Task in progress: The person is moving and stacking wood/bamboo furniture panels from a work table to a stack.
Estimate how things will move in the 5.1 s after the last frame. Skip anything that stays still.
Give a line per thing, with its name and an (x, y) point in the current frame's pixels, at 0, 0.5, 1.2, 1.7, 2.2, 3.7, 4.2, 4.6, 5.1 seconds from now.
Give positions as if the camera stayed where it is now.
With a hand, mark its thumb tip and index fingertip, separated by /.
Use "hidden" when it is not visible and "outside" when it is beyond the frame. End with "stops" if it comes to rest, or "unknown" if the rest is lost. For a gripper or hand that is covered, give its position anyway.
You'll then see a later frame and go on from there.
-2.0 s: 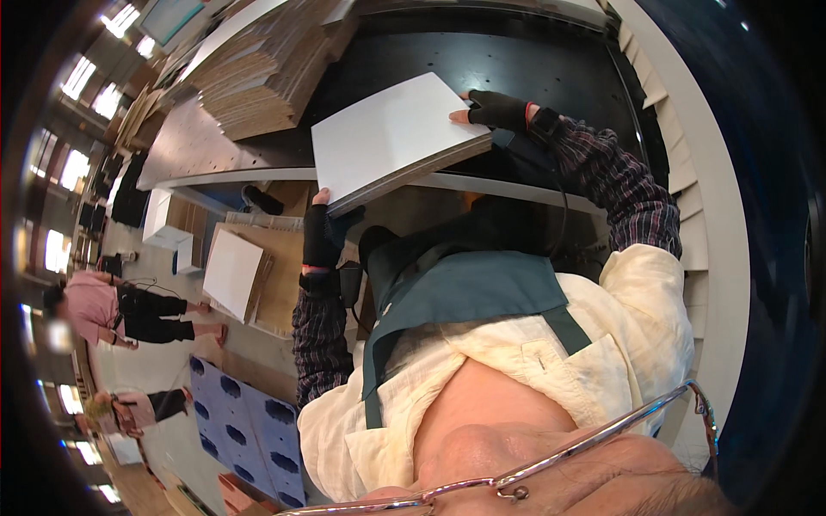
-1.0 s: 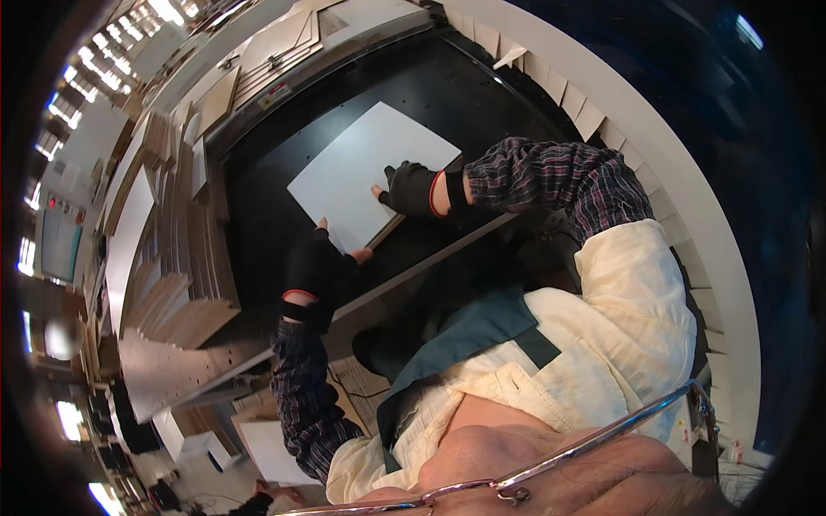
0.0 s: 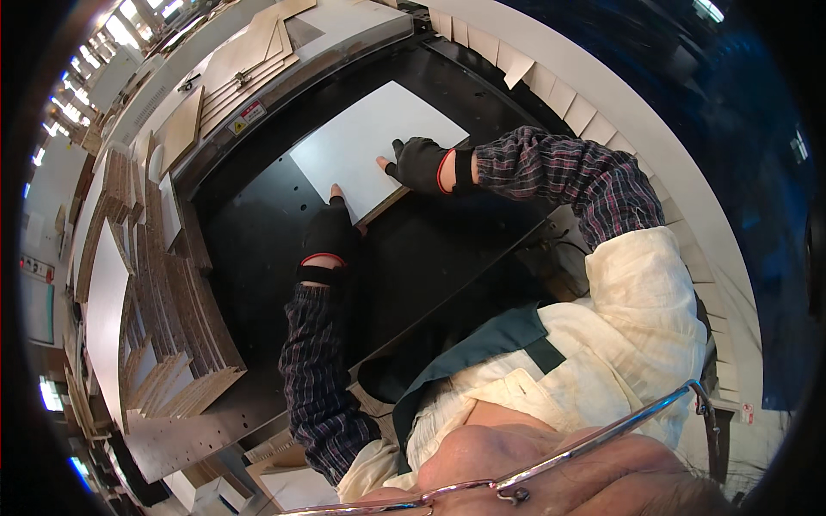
small stack of white laminated panels: (372, 148) (390, 104) (430, 61) (438, 65) (428, 70) (448, 61) (454, 44) stops
left hand: (359, 229)/(328, 186) (379, 175)/(350, 138) (424, 109)/(404, 85) (427, 116)/(398, 90) (348, 305)/(322, 294) (367, 323)/(346, 318) (385, 322)/(363, 316) (404, 377)/(389, 377) (435, 345)/(429, 345)
right hand: (413, 169)/(379, 157) (424, 130)/(397, 113) (457, 79)/(456, 71) (439, 88)/(435, 82) (436, 78)/(429, 58) (449, 82)/(446, 71) (439, 251)/(398, 235) stops

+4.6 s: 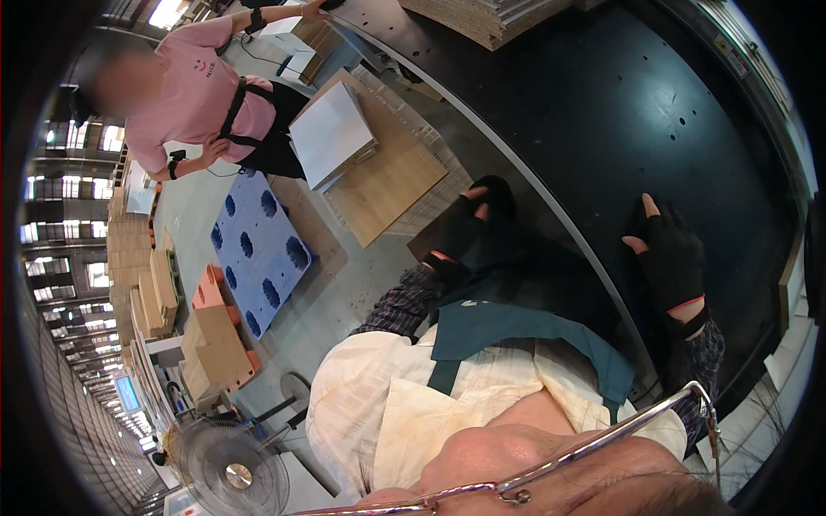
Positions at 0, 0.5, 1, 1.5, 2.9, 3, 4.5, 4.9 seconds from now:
left hand: (483, 204)/(482, 187) (512, 239)/(512, 231) (335, 201)/(332, 199) (303, 175)/(310, 173) (337, 185)/(338, 190) (339, 189)/(339, 192) (712, 193)/(711, 191) (703, 188)/(694, 187)
right hand: (633, 237)/(650, 194) (631, 238)/(648, 195) (600, 250)/(614, 204) (397, 148)/(397, 150) (373, 138)/(391, 122) (370, 139)/(388, 122) (686, 160)/(666, 177) (693, 182)/(686, 165)

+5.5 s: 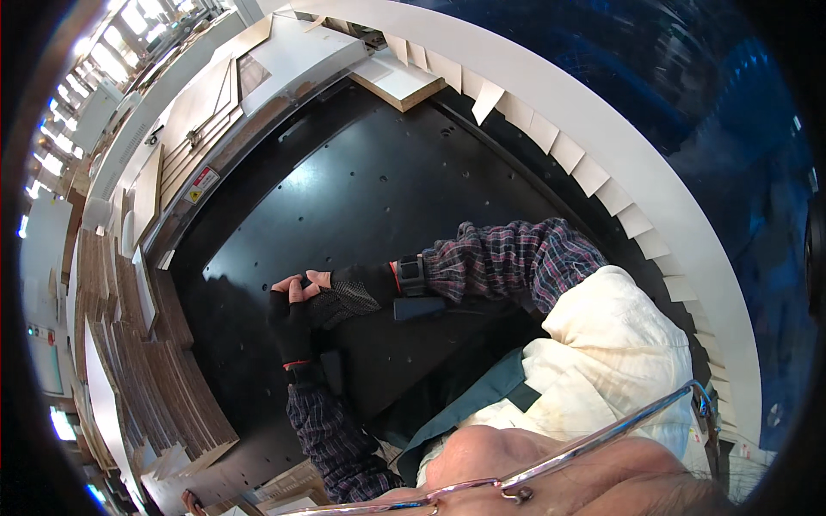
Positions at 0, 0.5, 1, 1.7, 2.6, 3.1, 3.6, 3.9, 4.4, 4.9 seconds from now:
left hand: (293, 281)/(298, 279) (297, 284)/(304, 281) (298, 285)/(305, 282) (299, 284)/(306, 282) (299, 284)/(305, 282) (299, 285)/(305, 281) (297, 283)/(304, 281) (299, 284)/(306, 281) (316, 269)/(316, 265) (319, 260)/(319, 260)
right hand: (310, 271)/(286, 298) (310, 284)/(287, 295) (311, 285)/(286, 296) (311, 283)/(290, 297) (309, 288)/(290, 304) (310, 287)/(288, 300) (305, 289)/(286, 303) (315, 285)/(298, 300) (330, 261)/(316, 288) (358, 212)/(345, 171)

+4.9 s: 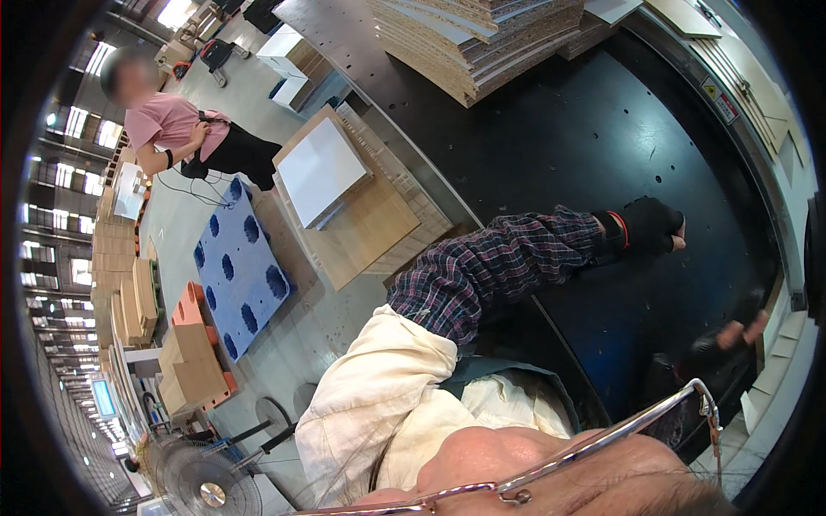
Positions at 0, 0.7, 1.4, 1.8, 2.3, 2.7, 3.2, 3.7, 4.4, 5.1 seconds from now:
left hand: (679, 246)/(674, 241) (672, 242)/(669, 236) (670, 239)/(668, 234) (668, 234)/(661, 235) (661, 223)/(654, 221) (658, 220)/(653, 218) (661, 225)/(654, 221) (659, 225)/(653, 223) (661, 226)/(654, 224) (655, 220)/(648, 218)
right hand: (720, 306)/(743, 292) (645, 288)/(669, 251) (646, 285)/(669, 251) (704, 306)/(749, 300) (649, 275)/(664, 252) (635, 275)/(645, 248) (748, 279)/(772, 294) (650, 270)/(681, 249) (660, 271)/(674, 244) (658, 267)/(675, 241)

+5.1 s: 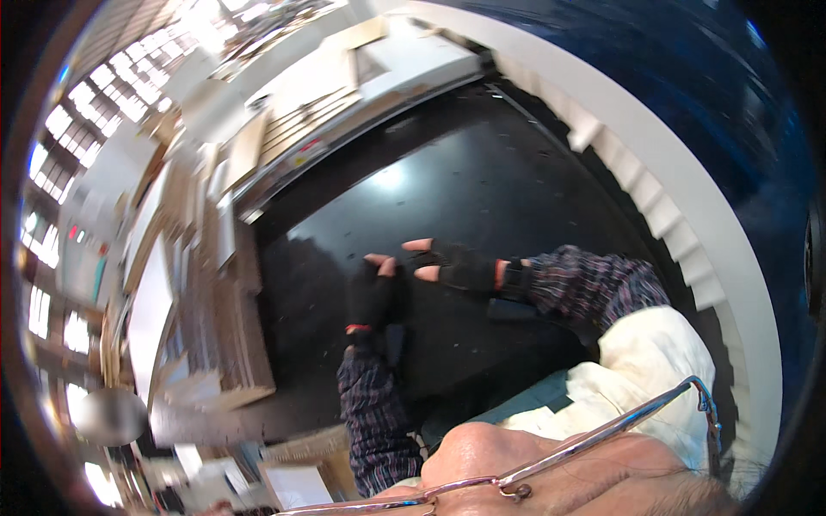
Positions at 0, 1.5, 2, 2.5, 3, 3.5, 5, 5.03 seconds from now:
left hand: (389, 263)/(389, 266) (406, 251)/(405, 251) (406, 251)/(405, 252) (408, 249)/(407, 251) (407, 251)/(405, 251) (406, 252)/(404, 252) (389, 264)/(388, 267) (389, 264)/(388, 267)
right hand: (422, 274)/(407, 246) (436, 255)/(419, 233) (437, 253)/(425, 233) (436, 253)/(422, 235) (441, 252)/(428, 231) (431, 255)/(413, 238) (424, 277)/(409, 248) (424, 276)/(409, 248)

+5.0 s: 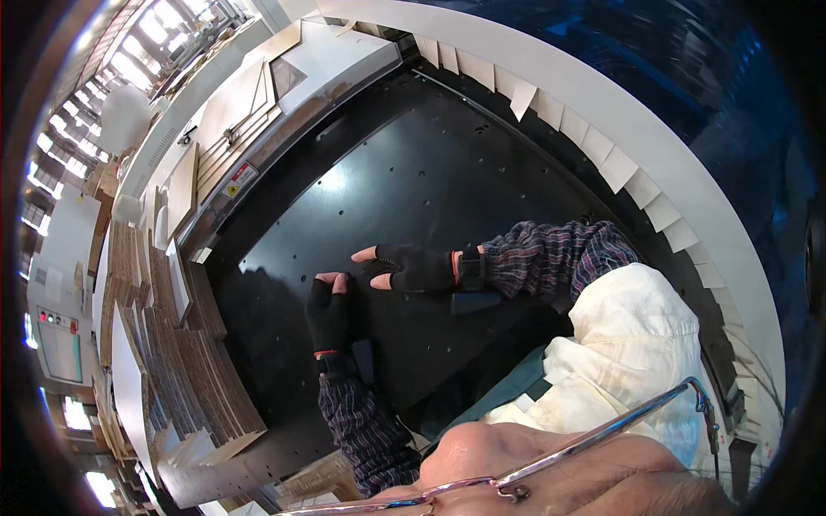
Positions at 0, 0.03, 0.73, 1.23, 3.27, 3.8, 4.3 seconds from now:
left hand: (341, 278)/(341, 280) (340, 278)/(341, 280) (379, 367)/(379, 352) outside outside (382, 508)/outside (376, 506)/outside
right hand: (377, 284)/(356, 257) (377, 284)/(356, 258) (378, 259)/(358, 242) (382, 248)/(359, 230) (388, 231)/(373, 217) stops

